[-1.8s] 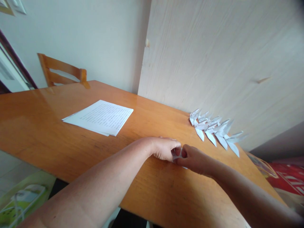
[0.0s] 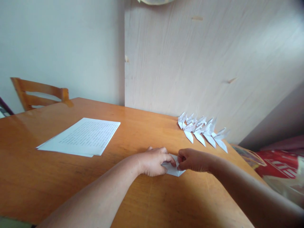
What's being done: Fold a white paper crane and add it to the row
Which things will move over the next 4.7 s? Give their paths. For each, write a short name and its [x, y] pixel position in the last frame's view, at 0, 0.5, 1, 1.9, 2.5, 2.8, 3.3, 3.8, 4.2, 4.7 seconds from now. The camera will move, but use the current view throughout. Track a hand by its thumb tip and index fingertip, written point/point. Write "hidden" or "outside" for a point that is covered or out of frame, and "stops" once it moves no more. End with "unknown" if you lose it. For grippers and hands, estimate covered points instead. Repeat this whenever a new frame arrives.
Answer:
white paper being folded: [171, 167] [172, 168] [174, 166] [175, 164] [174, 164] [174, 158] [175, 152] [174, 160] stops
left hand: [167, 171]/[176, 168] [167, 171]/[176, 168] [167, 171]/[177, 168] [164, 169]/[172, 162] [167, 172]/[171, 155] [173, 158]/[171, 150] [169, 151]/[171, 152] [166, 165]/[170, 164] [167, 167]/[169, 167] [168, 166]/[170, 168]
right hand: [183, 170]/[181, 166] [184, 169]/[184, 165] [189, 168]/[188, 166] [190, 155]/[190, 155] [185, 160]/[187, 161] [187, 155]/[189, 158] [185, 154]/[182, 153] [184, 168]/[181, 167] [182, 169]/[179, 169] [181, 168]/[180, 172]

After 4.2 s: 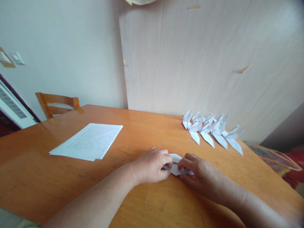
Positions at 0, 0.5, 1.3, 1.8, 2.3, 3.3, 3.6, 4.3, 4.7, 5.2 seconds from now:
left hand: [167, 171]/[170, 171] [168, 171]/[171, 173] [172, 165]/[168, 168] [171, 165]/[168, 168] [171, 175]/[169, 172] [172, 164]/[168, 166] [171, 164]/[168, 166] [171, 164]/[175, 166] stops
right hand: [184, 174]/[181, 175] [183, 173]/[182, 178] [182, 166]/[183, 170] [179, 166]/[183, 170] [183, 174]/[181, 175] [180, 167]/[183, 169] [180, 168]/[182, 168] [180, 168]/[186, 165] [184, 170]/[189, 167] [195, 175]/[194, 171]

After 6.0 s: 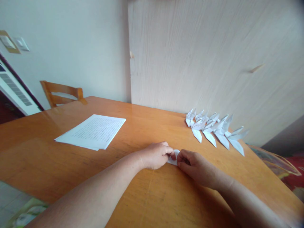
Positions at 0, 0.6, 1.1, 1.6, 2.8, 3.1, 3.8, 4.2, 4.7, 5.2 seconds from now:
white paper being folded: [174, 158] [174, 157] [172, 158] [170, 157] [175, 160] [176, 160] [179, 160] [180, 160] [180, 161] [178, 163]
left hand: [168, 157]/[175, 161] [170, 162]/[170, 160] [163, 162]/[171, 159] [162, 160]/[171, 155] [166, 161]/[178, 161] [166, 161]/[180, 163] [167, 160]/[179, 164] [168, 163]/[179, 164] [170, 160]/[172, 163] [173, 161]/[176, 164]
right hand: [181, 163]/[181, 167] [177, 162]/[181, 165] [177, 165]/[181, 163] [169, 163]/[178, 162] [180, 165]/[185, 163] [185, 166]/[189, 165] [195, 171]/[193, 166] [195, 166]/[196, 164] [188, 164]/[187, 156] [194, 161]/[188, 158]

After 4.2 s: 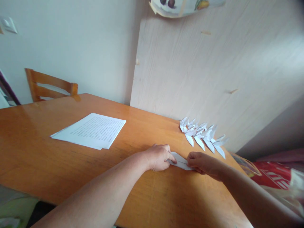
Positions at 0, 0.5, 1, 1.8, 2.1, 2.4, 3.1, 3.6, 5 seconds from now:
left hand: [168, 163]/[177, 164] [170, 161]/[171, 163] [173, 162]/[175, 164] [169, 161]/[175, 163] [170, 161]/[176, 164] [170, 162]/[174, 165] [172, 164]/[171, 165] [173, 162]/[171, 164] [172, 160]/[171, 162]
right hand: [190, 166]/[191, 165] [184, 165]/[183, 158] [190, 162]/[185, 159] [187, 163]/[182, 160] [186, 166]/[178, 162] [185, 171]/[178, 166] [183, 165]/[180, 170] [182, 162]/[182, 167] [179, 162]/[181, 165]

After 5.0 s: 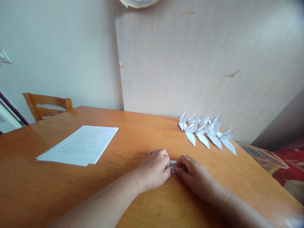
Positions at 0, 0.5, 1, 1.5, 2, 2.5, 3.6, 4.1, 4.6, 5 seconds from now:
left hand: [168, 168]/[166, 170] [168, 168]/[169, 166] [168, 168]/[171, 167] [172, 167]/[171, 166] [172, 168]/[173, 166] [172, 168]/[172, 166] [166, 163]/[169, 165] [166, 167]/[164, 171] [166, 165]/[165, 168] [165, 166]/[167, 167]
right hand: [177, 168]/[179, 171] [177, 168]/[179, 171] [178, 169]/[179, 171] [177, 169]/[179, 171] [184, 170]/[188, 169] [191, 174]/[191, 170] [179, 183]/[171, 166] [180, 183]/[170, 166] [180, 183]/[171, 165] [181, 181]/[170, 165]

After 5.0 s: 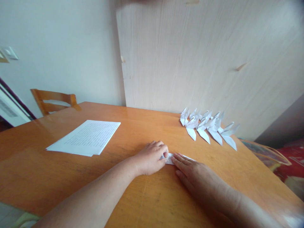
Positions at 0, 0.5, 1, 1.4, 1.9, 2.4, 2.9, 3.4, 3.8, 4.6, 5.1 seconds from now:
white paper being folded: [170, 159] [170, 158] [172, 157] [171, 158] [171, 159] [169, 158] [171, 160] [172, 148] [181, 145] [180, 154] [182, 157]
left hand: [165, 158]/[167, 159] [165, 157]/[170, 163] [172, 162]/[166, 162] [169, 163]/[167, 162] [166, 164]/[168, 162] [158, 164]/[169, 162] [164, 168]/[170, 157] [170, 147]/[166, 150] [179, 144]/[177, 147] [181, 150]/[177, 151] [185, 153]/[182, 154]
right hand: [179, 172]/[170, 158] [180, 171]/[169, 158] [179, 172]/[169, 158] [178, 171]/[169, 157] [179, 171]/[170, 158] [178, 172]/[169, 158] [182, 167]/[170, 162] [199, 142]/[196, 132] [188, 148]/[180, 152] [185, 152]/[185, 162] [187, 153]/[187, 163]

